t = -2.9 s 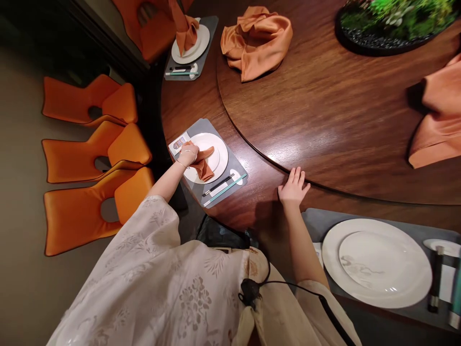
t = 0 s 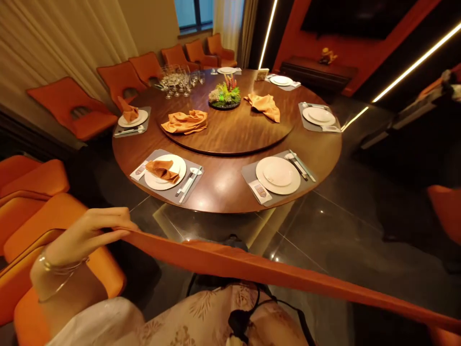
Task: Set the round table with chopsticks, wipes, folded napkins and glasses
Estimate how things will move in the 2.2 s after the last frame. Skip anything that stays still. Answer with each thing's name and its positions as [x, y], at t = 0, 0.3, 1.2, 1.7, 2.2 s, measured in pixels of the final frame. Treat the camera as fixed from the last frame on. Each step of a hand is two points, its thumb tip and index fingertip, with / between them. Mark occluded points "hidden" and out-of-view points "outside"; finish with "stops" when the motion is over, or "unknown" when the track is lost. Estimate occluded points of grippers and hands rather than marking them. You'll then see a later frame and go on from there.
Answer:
orange cloth napkin: [267, 270] [314, 236] outside outside outside
left hand: [126, 233]/[140, 237] [250, 167]/[246, 175] outside outside outside

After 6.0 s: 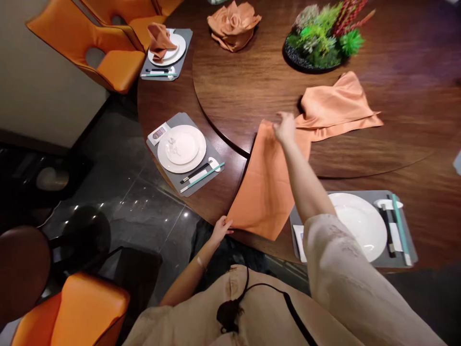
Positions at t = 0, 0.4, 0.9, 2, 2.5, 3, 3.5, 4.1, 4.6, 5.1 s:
orange cloth napkin: [270, 181] [263, 180] [260, 183] [259, 182] [262, 181] [256, 187] [255, 188] [253, 193] [251, 196] [251, 199]
left hand: [236, 220]/[231, 223] [227, 216]/[228, 208] [216, 215]/[221, 215] [221, 207]/[220, 203] [222, 199]/[222, 198] [227, 197]/[225, 195] [229, 200]/[227, 196] [220, 197]/[221, 193] [226, 196]/[224, 196] [230, 202]/[227, 196]
right hand: [276, 121]/[277, 113] [244, 230]/[245, 222] [260, 237]/[258, 233] [267, 227]/[267, 225] [279, 224]/[279, 225] [272, 218]/[272, 218] [269, 218]/[271, 217] [277, 223]/[277, 222] [271, 218]/[272, 215] [267, 219]/[269, 219]

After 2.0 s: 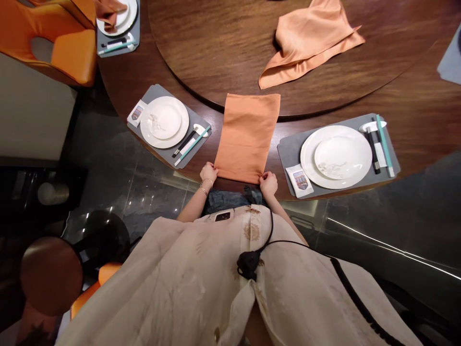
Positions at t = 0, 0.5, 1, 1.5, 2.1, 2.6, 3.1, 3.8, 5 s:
orange cloth napkin: [247, 137] [248, 132] [245, 143] [245, 145] [241, 146] [242, 153] [243, 156] [251, 146] [227, 144]
left hand: [217, 170]/[215, 167] [214, 160]/[213, 159] [219, 160]/[218, 159] [223, 162]/[220, 160] [212, 159]/[212, 156] [219, 158]/[216, 159] [224, 163]/[220, 160] [214, 150]/[214, 137] [235, 174]/[238, 164]
right hand: [262, 178]/[262, 177] [271, 168]/[271, 169] [265, 169]/[266, 169] [263, 170]/[264, 168] [268, 166]/[269, 166] [264, 168]/[265, 166] [261, 171]/[263, 170] [296, 161]/[297, 161] [230, 154]/[228, 156]

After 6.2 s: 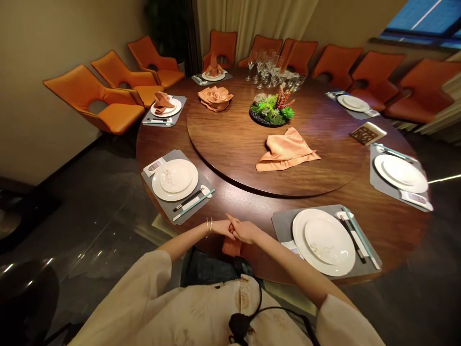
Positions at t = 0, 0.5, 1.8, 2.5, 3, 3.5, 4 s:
orange cloth napkin: [232, 242] [245, 216] [240, 214] [244, 207] [236, 211] [169, 216] [171, 174]
left hand: [234, 242]/[242, 230] [234, 217]/[240, 217] [234, 224]/[242, 215] [239, 221]/[243, 218] [231, 214]/[232, 216] [166, 215]/[177, 214] [171, 177]/[174, 172]
right hand: [235, 232]/[228, 215] [252, 225]/[249, 224] [242, 217]/[243, 220] [252, 230]/[252, 222] [223, 232]/[223, 215] [180, 211]/[180, 210] [175, 185]/[181, 183]

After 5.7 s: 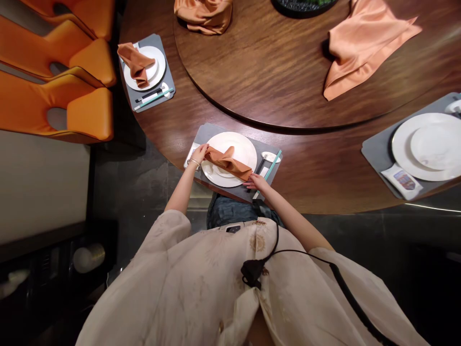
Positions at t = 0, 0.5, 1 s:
round wooden turntable: [304, 13] outside [308, 2]
left hand: [207, 145]/[210, 146] [190, 147]/[193, 146] [211, 127]/[215, 126]
right hand: [247, 174]/[244, 175] [290, 145]/[295, 130] [312, 145]/[315, 126]

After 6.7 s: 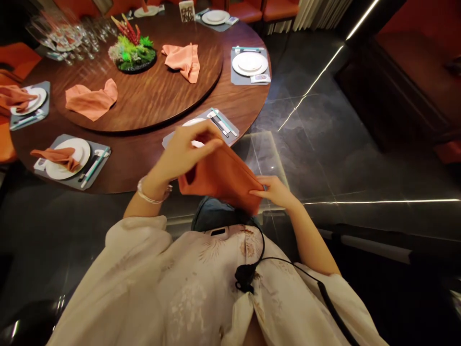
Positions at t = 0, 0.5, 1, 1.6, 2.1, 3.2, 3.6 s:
orange cloth napkin: [222, 178] [161, 174] [144, 188] [103, 127] [134, 124] [139, 139] [142, 143]
left hand: [221, 140]/[217, 143] [87, 135]/[90, 143] [97, 177]/[93, 179] [26, 134]/[25, 136] [102, 159]/[109, 167] [123, 171]/[123, 173] [126, 176]/[124, 177]
right hand: [248, 193]/[257, 194] [235, 174]/[236, 180] [187, 166]/[193, 173] [158, 110]/[175, 109] [130, 81]/[133, 82] [155, 172]/[157, 169] [162, 177]/[163, 175]

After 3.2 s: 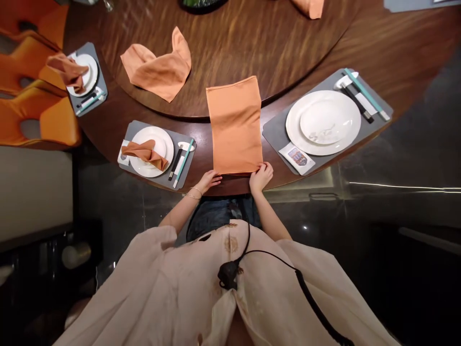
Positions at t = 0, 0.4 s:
right hand: [258, 172]/[257, 167] [264, 178]/[263, 174]

